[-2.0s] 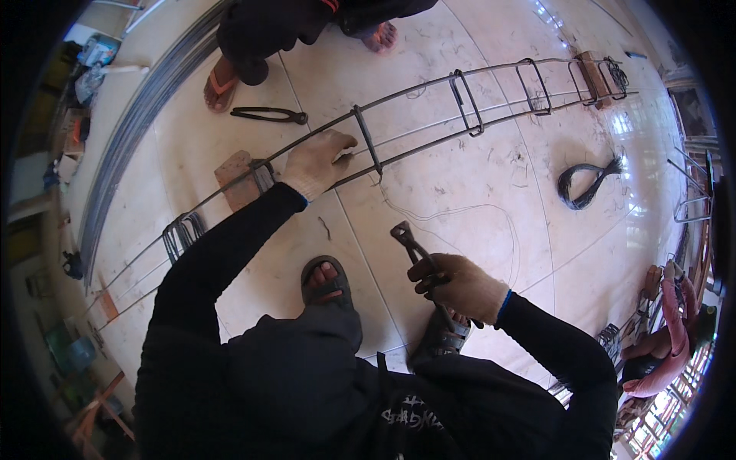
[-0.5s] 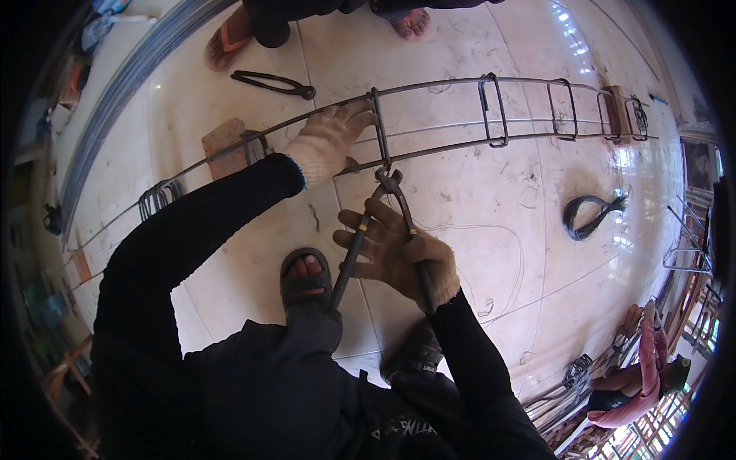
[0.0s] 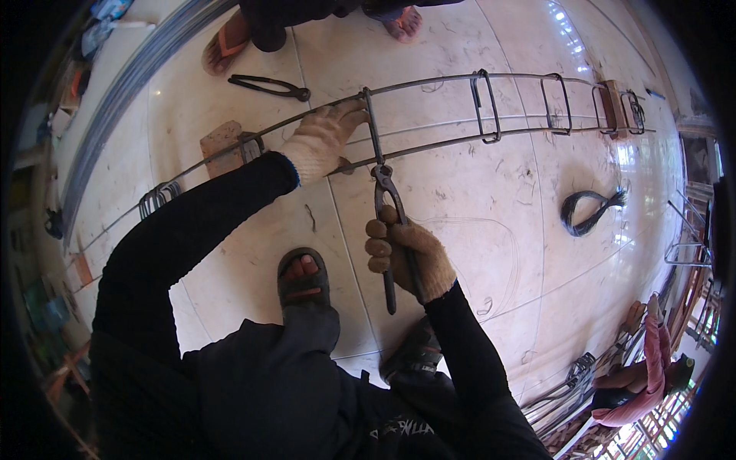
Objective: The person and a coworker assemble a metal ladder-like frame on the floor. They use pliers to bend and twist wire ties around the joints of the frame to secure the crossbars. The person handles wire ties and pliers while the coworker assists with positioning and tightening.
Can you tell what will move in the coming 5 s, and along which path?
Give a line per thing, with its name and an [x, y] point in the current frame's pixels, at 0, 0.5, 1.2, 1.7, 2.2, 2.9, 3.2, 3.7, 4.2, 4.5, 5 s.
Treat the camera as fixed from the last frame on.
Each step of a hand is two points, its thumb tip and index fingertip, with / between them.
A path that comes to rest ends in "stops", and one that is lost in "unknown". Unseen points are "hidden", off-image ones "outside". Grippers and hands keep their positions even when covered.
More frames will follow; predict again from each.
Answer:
black tie-wire pincers with yellow marks: [393, 228] [396, 224] [393, 214] [387, 210] [389, 224] [399, 220] [401, 219] [410, 218] [412, 215] [413, 214] [395, 218]
thin tie wire strands: [462, 220] [463, 209] [442, 220] [447, 229] [463, 220] [444, 230] [438, 221] [428, 206] [328, 215] [327, 227] [351, 264]
left hand: [346, 163]/[364, 113] [345, 164]/[363, 114] [370, 158]/[362, 145] [392, 181]/[365, 170] [400, 195]/[394, 212] [369, 181]/[353, 160] [381, 142]/[370, 155] [387, 137]/[375, 159] [386, 140]/[375, 161] [386, 143]/[372, 159] [399, 231]/[379, 210]
right hand: [399, 229]/[388, 213] [390, 232]/[387, 225] [391, 234]/[394, 222] [385, 229]/[388, 219] [383, 237]/[384, 234] [388, 242]/[399, 256] [392, 241]/[403, 254] [400, 243]/[411, 257] [409, 240]/[421, 254] [412, 235]/[426, 244] [399, 247]/[412, 237]

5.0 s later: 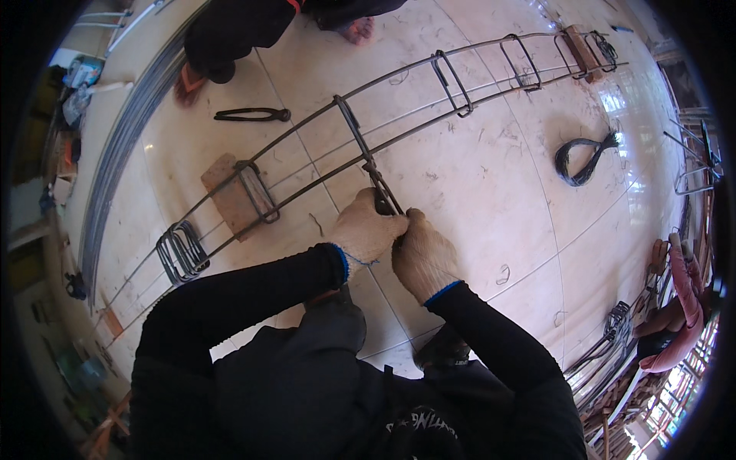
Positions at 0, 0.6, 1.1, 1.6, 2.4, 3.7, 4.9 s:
black tie-wire pincers with yellow marks: [393, 207] [392, 219] [401, 214] [386, 222] [402, 227] [405, 214] [393, 213]
thin tie wire strands: [362, 260] [353, 253] [374, 262] [365, 253] [352, 239] [363, 233] [364, 246]
left hand: [398, 217]/[378, 204] [382, 202]/[383, 216] [399, 211]/[390, 223] [377, 240]/[371, 225] [351, 272]/[343, 287] [370, 256]/[354, 242] [401, 192]/[397, 207]
right hand: [402, 233]/[413, 221] [392, 253]/[416, 224] [447, 336]/[453, 288] [397, 244]/[410, 222] [414, 252]/[384, 239] [400, 221]/[409, 227] [386, 232]/[396, 242]

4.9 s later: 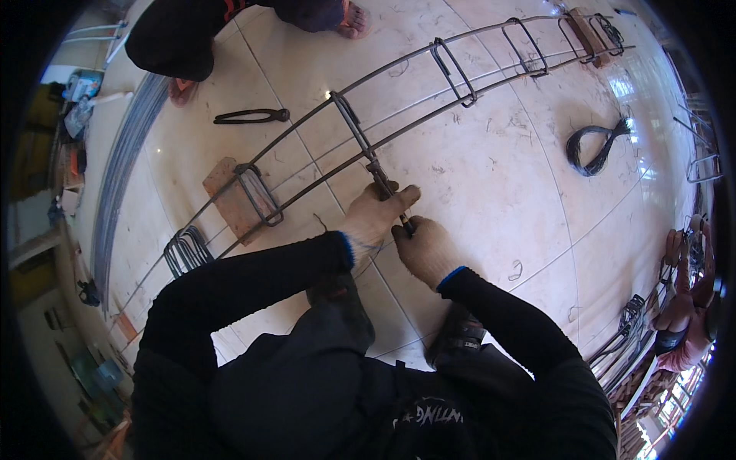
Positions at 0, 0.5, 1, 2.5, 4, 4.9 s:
black tie-wire pincers with yellow marks: [399, 210] [394, 221] [389, 208] [389, 220] [395, 230] [426, 231]
thin tie wire strands: [370, 245] [368, 236] [387, 232] [435, 232] [468, 241] [395, 258]
left hand: [405, 189]/[403, 204] [395, 175]/[405, 199] [411, 177]/[408, 198] [395, 183]/[402, 185] [403, 194]/[406, 206] [390, 212]/[389, 224]
right hand: [392, 230]/[404, 240] [406, 232]/[383, 248] [377, 247]/[385, 249] [381, 251]/[375, 259] [383, 264]/[390, 263] [443, 271]/[421, 249]

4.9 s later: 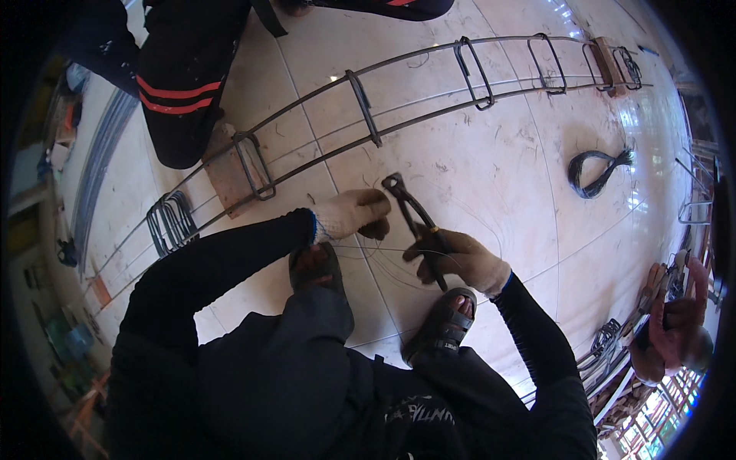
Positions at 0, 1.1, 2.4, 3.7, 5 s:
black tie-wire pincers with yellow marks: [422, 227] [422, 162] [425, 150] [467, 187] [511, 196]
thin tie wire strands: [385, 250] [373, 256] [374, 253] [366, 257] [277, 252]
left hand: [387, 202]/[384, 214] [319, 186]/[317, 178] [321, 188]/[316, 181] [323, 188]/[323, 179] [157, 177]/[194, 173]
right hand: [434, 269]/[414, 244] [429, 166]/[435, 159] [431, 149]/[431, 144] [486, 173]/[487, 170] [338, 271]/[325, 259]

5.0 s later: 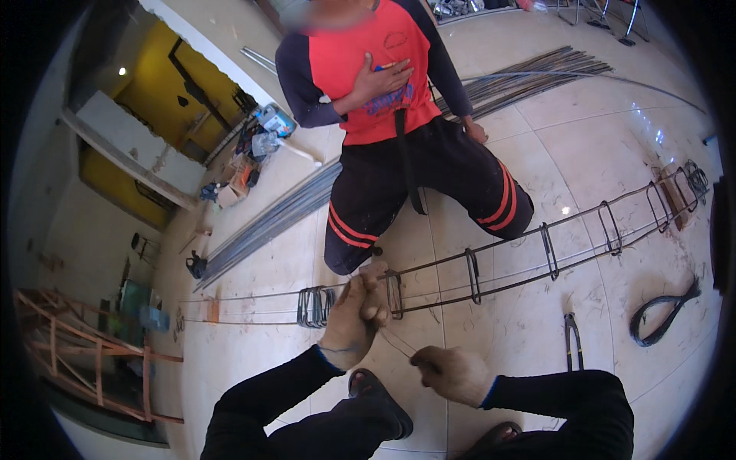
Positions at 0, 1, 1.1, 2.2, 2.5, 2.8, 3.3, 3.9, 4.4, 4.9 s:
thin tie wire strands: [393, 340] [366, 328] [369, 332] [391, 327] [402, 333] [401, 341] [399, 336] [405, 341] [398, 371] [402, 368]
left hand: [352, 275]/[369, 282] [374, 272]/[385, 290] [384, 276]/[393, 295] [380, 327]/[393, 332] [389, 339]/[397, 350] [390, 346]/[389, 361] [401, 329]/[402, 344] [392, 339]/[397, 337] [379, 355]/[381, 360] [410, 365]/[410, 378]
right hand: [423, 369]/[418, 362] [462, 424]/[473, 414] [457, 427]/[471, 416] [396, 316]/[404, 315] [402, 322]/[410, 317] [404, 337]/[408, 333] [400, 344]/[394, 325] [420, 359]/[417, 350] [411, 394]/[413, 388] [427, 344]/[437, 334]

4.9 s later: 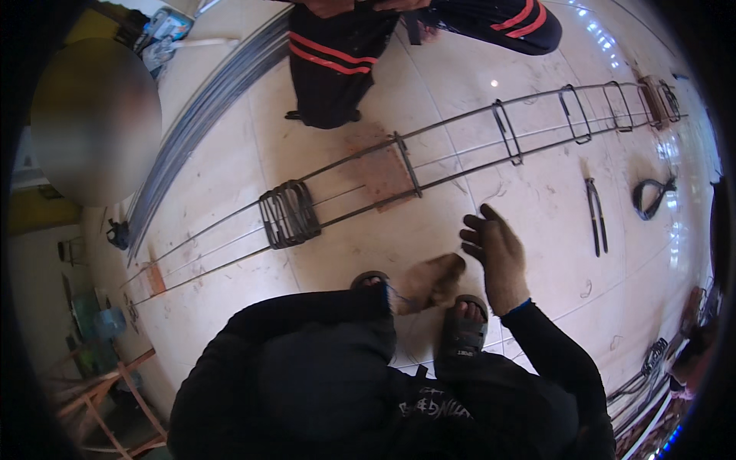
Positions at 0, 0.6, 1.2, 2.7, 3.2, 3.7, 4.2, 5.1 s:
thin tie wire strands: [440, 261] [449, 255] [401, 238] [441, 235] [415, 214] [424, 221] [417, 273] [422, 221]
left hand: [452, 255]/[457, 272] [436, 276]/[437, 283] [398, 265]/[401, 269] [429, 255]/[434, 257] [416, 193]/[415, 197] [427, 207]/[434, 217] [437, 220]/[440, 226] [420, 200]/[427, 207]
right hand: [490, 223]/[483, 208] [449, 227]/[447, 213] [430, 192]/[474, 135] [456, 225]/[450, 209] [464, 254]/[452, 239] [581, 240]/[622, 235] [506, 248]/[509, 235] [565, 200]/[564, 195]

